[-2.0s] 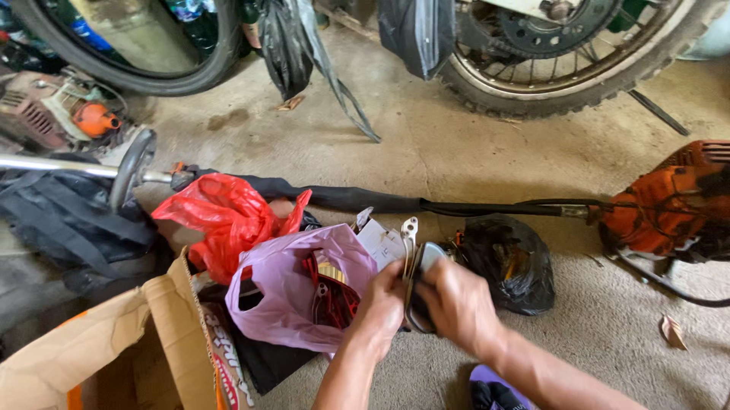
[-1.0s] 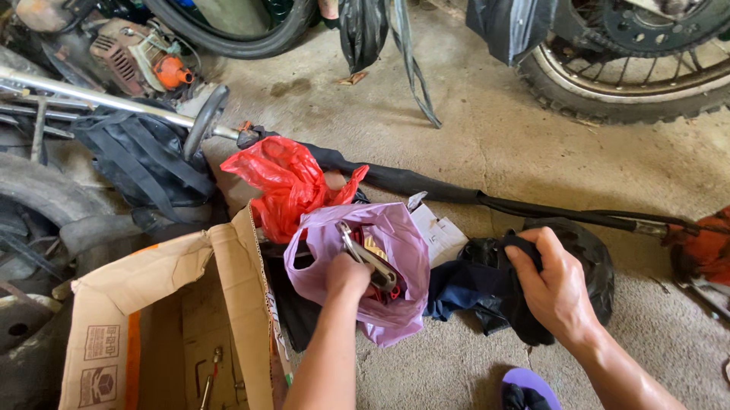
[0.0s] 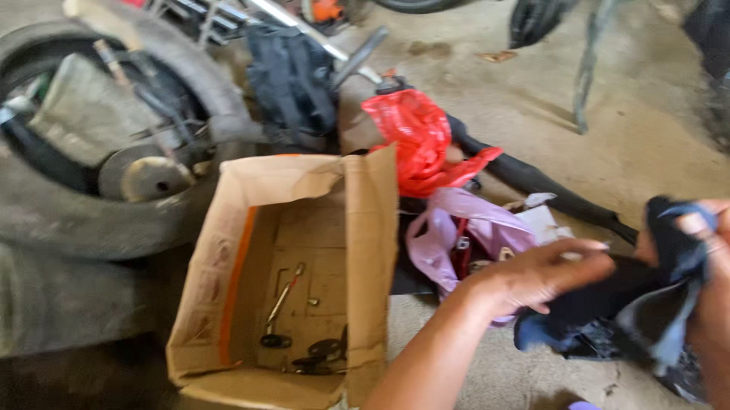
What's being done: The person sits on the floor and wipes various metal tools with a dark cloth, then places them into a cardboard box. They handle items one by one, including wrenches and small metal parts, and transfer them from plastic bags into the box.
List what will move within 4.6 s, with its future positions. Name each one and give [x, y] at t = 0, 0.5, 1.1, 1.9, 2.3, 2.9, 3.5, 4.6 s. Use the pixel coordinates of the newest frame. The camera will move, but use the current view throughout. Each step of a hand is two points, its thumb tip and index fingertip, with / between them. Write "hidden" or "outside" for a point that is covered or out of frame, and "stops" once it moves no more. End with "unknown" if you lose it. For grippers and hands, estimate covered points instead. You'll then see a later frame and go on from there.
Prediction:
dark blue cloth: [639, 290] [457, 170] [326, 243] [365, 233] [444, 199] [594, 252] [634, 284] [607, 234]
chrome socket extension bar: [281, 301] [281, 301] [281, 301] [294, 282] [306, 211] [457, 186] [514, 221] [555, 263]
left hand: [595, 269]/[597, 255] [424, 130]/[426, 133] [278, 268]/[283, 264] [295, 292]/[294, 290] [304, 220]/[322, 208] [455, 201]/[481, 182] [517, 238]/[522, 212] [559, 244]/[557, 255]
right hand: [664, 234]/[657, 233] [479, 121]/[433, 149] [312, 213]/[310, 210] [359, 203]/[355, 204] [456, 150]/[440, 157] [642, 213]/[599, 223] [685, 253]/[642, 258] [595, 243]/[598, 223]

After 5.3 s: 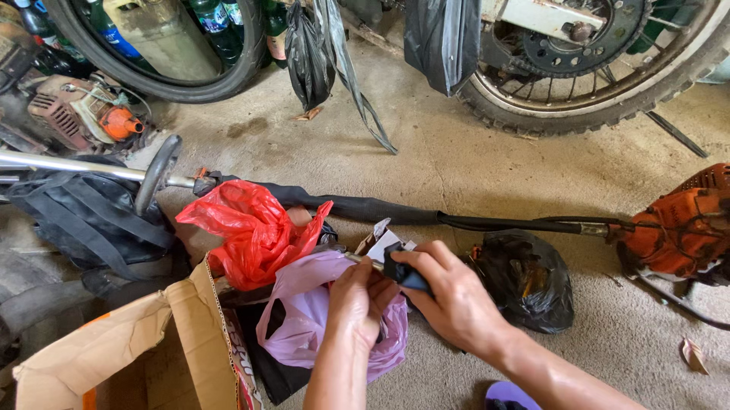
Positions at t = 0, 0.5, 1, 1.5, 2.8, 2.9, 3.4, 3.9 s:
dark blue cloth: [405, 268] [451, 254] [426, 263] [482, 228] [420, 285] [413, 298] [397, 285] [304, 360]
chrome socket extension bar: [367, 262] [362, 252] [365, 262] [337, 271] hidden hidden hidden hidden
purple plastic bag: [325, 313] [325, 313] [325, 313] [325, 313] [346, 298] [347, 293] [331, 274] [331, 274]
left hand: [364, 259]/[374, 266] [349, 244]/[357, 251] [349, 248]/[360, 258] [331, 261]/[330, 258] [365, 247]/[360, 242] [355, 235]/[339, 228] [254, 260]/[269, 267] [134, 371]/[143, 373]
right hand: [411, 290]/[404, 256] [446, 258]/[451, 241] [431, 279]/[415, 260] [486, 238]/[482, 211] [425, 292]/[400, 257] [420, 309]/[389, 271] [404, 297]/[376, 263] [326, 365]/[274, 352]

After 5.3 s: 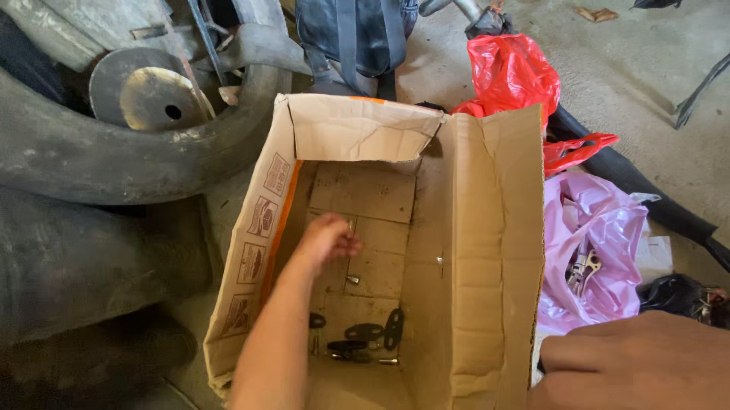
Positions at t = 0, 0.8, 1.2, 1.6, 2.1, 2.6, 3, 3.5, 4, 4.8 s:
dark blue cloth: hidden [434, 292] [430, 235] [445, 248] [403, 217] [366, 218] [489, 132] outside outside outside
cardboard box: [376, 256] [376, 256] [368, 263] [366, 259] [337, 267] [322, 262] [326, 238] stops
small chrome sockets: hidden hidden hidden hidden hidden hidden [405, 237] [590, 242] [658, 272] hidden
left hand: [346, 227]/[347, 223] [341, 273]/[351, 267] [348, 277]/[349, 281] [351, 272]/[343, 268] [384, 274]/[373, 260] [379, 266]/[365, 260] [404, 222]/[420, 233] [578, 166]/[625, 220] [658, 262]/[681, 252] [532, 268]/[535, 265]
right hand: outside/[538, 399] [383, 246]/[381, 224] [433, 224]/[447, 170] [457, 212]/[443, 178] [387, 175]/[353, 156] [352, 190]/[311, 176] [517, 102]/[514, 59] outside outside outside

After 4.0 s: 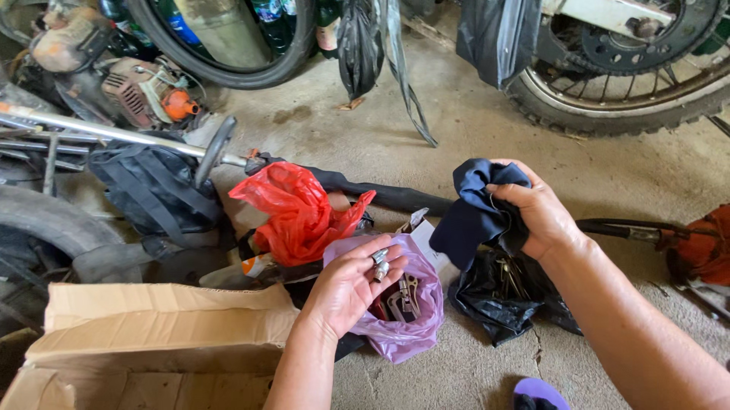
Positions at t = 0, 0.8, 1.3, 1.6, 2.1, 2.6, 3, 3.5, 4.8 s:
dark blue cloth: [479, 211] [458, 228] [436, 238] [374, 255] [298, 325] [324, 319] [332, 319] [335, 318] [346, 326]
left hand: [370, 259]/[388, 241] [381, 282]/[384, 278] [384, 257]/[390, 258] [308, 271]/[311, 281] [264, 315]/[265, 322] [307, 355]/[308, 353] [305, 353]/[309, 343] [303, 349]/[295, 349] [315, 344]/[310, 340]
right hand: [489, 190]/[484, 169] [469, 208]/[465, 190] [440, 218]/[434, 198] [367, 237]/[349, 216] [282, 324]/[263, 305] [317, 313]/[299, 299] [324, 311]/[307, 295] [323, 310]/[307, 294] [335, 318]/[321, 305]

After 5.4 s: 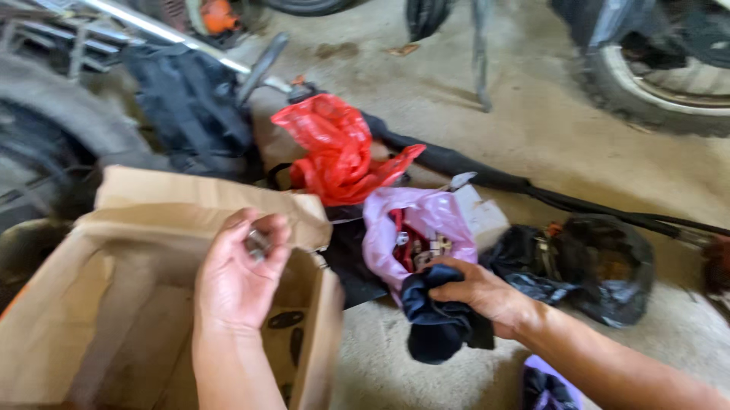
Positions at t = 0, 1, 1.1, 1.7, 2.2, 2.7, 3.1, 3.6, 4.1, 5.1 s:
dark blue cloth: [440, 313] [499, 320] [497, 317] [476, 281] [501, 296] [485, 291] [498, 307] [504, 311] [506, 319] [507, 305]
small steel sockets and bits: [257, 244] [456, 283] [456, 285] [468, 290] [477, 294] [477, 294] [477, 293] [477, 293] [486, 296] hidden
left hand: [241, 226]/[251, 215] [400, 249]/[460, 244] [401, 250]/[459, 246] [430, 262]/[477, 266] [433, 266]/[478, 273] [457, 279]/[476, 284] [477, 300]/[476, 294] [480, 299]/[477, 287] [489, 302]/[486, 290] [416, 249]/[418, 246]
right hand: [431, 295]/[417, 279] [511, 282]/[493, 280] [510, 281]/[495, 276] [477, 315]/[468, 286] [509, 271]/[500, 264] [491, 295]/[486, 281] [491, 289]/[493, 276] [499, 288]/[497, 273] [500, 274]/[503, 263] [512, 273]/[517, 263]

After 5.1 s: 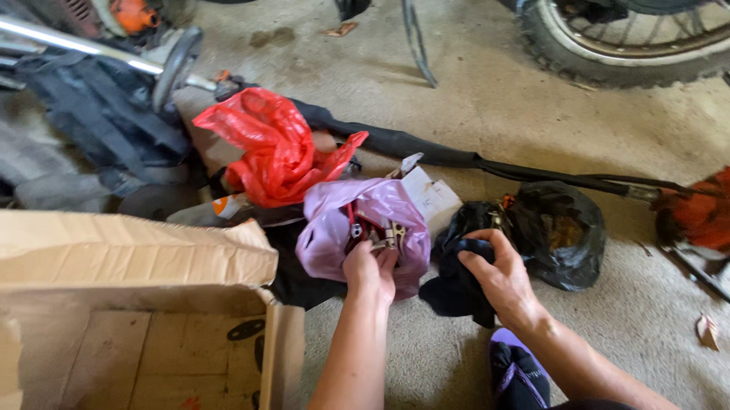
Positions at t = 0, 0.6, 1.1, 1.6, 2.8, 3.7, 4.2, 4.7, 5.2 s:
dark blue cloth: [459, 285] [356, 271] [304, 331] [305, 335] [306, 332] [378, 306] [425, 310] [430, 295] [434, 292]
black oval metal plates: hidden hidden [288, 346] [288, 346] [281, 333] [253, 239] [332, 252] [352, 258] [357, 246]
left hand: [370, 238]/[373, 235] [304, 233]/[302, 236] [240, 341]/[239, 351] [289, 357]/[280, 357] [286, 349]/[279, 352] [228, 214]/[261, 214] [319, 236]/[334, 224] [321, 227]/[349, 230] [317, 230]/[339, 233]
right hand: [461, 253]/[465, 241] [337, 248]/[329, 226] [271, 327]/[263, 311] [282, 334]/[272, 318] [281, 334]/[271, 318] [356, 283]/[348, 271] [409, 279]/[400, 269] [417, 261]/[412, 252] [424, 261]/[420, 253]

